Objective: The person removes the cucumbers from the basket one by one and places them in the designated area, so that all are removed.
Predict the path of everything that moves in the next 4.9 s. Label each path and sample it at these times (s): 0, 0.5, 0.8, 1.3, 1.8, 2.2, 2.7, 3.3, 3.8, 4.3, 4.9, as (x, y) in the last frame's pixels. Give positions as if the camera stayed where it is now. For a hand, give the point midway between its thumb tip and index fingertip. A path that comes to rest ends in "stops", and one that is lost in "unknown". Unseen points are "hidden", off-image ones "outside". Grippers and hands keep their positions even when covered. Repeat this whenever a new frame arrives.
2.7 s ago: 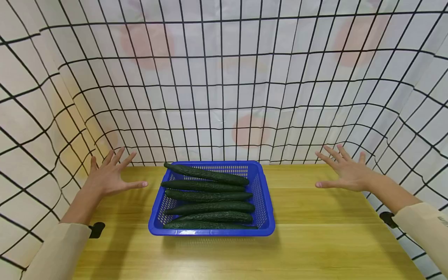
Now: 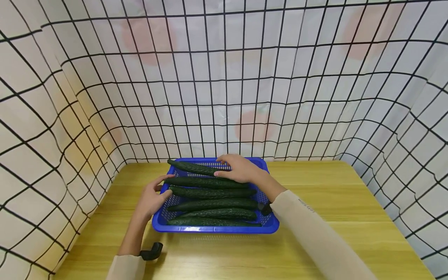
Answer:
dark green cucumber: (210, 171) (211, 172) (210, 174) (210, 176) (214, 169) (229, 160) (264, 158) (302, 163) (315, 169) (313, 176) (311, 176)
right hand: (218, 167) (218, 173) (216, 175) (216, 176) (219, 169) (233, 160) (266, 159) (303, 163) (316, 170) (311, 176) (309, 175)

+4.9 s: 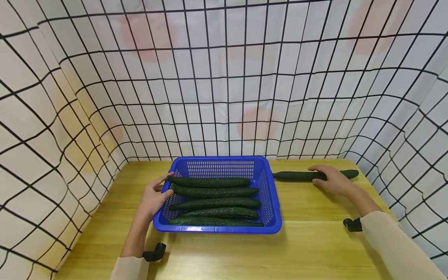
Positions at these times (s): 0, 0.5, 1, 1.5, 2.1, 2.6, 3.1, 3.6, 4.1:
right hand: (313, 174) (310, 167) (286, 153) (247, 147) (222, 163) (219, 175) (217, 183) (217, 181) (216, 178)

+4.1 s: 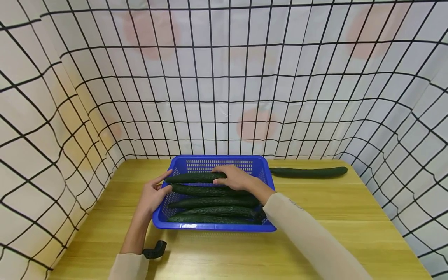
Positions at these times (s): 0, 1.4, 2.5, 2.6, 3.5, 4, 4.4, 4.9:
dark green cucumber: (209, 177) (243, 163) (307, 160) (312, 161) (317, 176) (312, 179) (312, 181) (310, 183)
right hand: (215, 177) (248, 163) (307, 161) (312, 161) (315, 177) (310, 179) (309, 181) (300, 172)

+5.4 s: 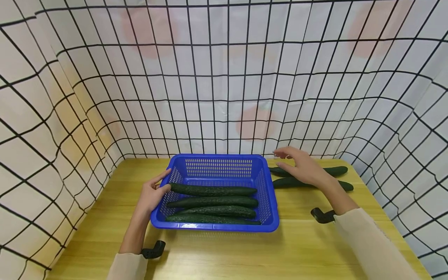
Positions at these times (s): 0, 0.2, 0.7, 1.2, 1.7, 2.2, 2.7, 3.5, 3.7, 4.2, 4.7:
dark green cucumber: (213, 191) (213, 191) (213, 191) (213, 191) (213, 191) (213, 191) (213, 190) (214, 182) (214, 180) (216, 174) (220, 169)
right hand: (278, 158) (267, 155) (243, 152) (221, 162) (215, 176) (216, 186) (218, 191) (218, 182) (218, 180) (220, 174) (226, 169)

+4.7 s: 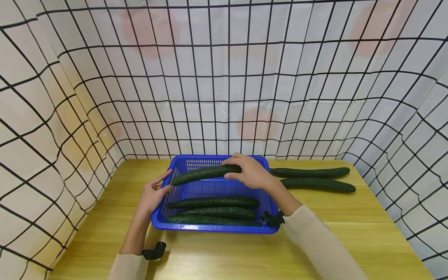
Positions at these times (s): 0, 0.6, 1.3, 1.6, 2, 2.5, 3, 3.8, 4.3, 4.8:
dark green cucumber: (221, 170) (242, 166) (282, 168) (299, 171) (315, 178) (330, 185) (328, 194) (323, 195) (327, 204) (327, 204)
right hand: (226, 170) (247, 166) (284, 166) (300, 170) (315, 176) (330, 182) (325, 191) (320, 193) (310, 185) (286, 176)

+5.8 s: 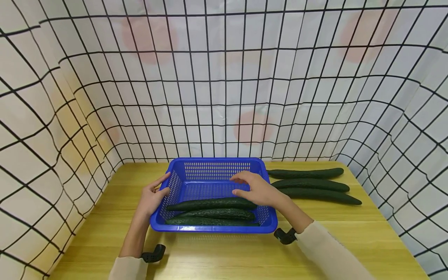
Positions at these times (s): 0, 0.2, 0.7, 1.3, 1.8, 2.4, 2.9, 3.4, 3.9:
dark green cucumber: (212, 202) (212, 202) (212, 202) (212, 203) (212, 201) (217, 190) (218, 185) (238, 178) (269, 177)
right hand: (234, 186) (229, 190) (224, 198) (224, 203) (224, 201) (226, 189) (230, 183) (248, 177) (278, 176)

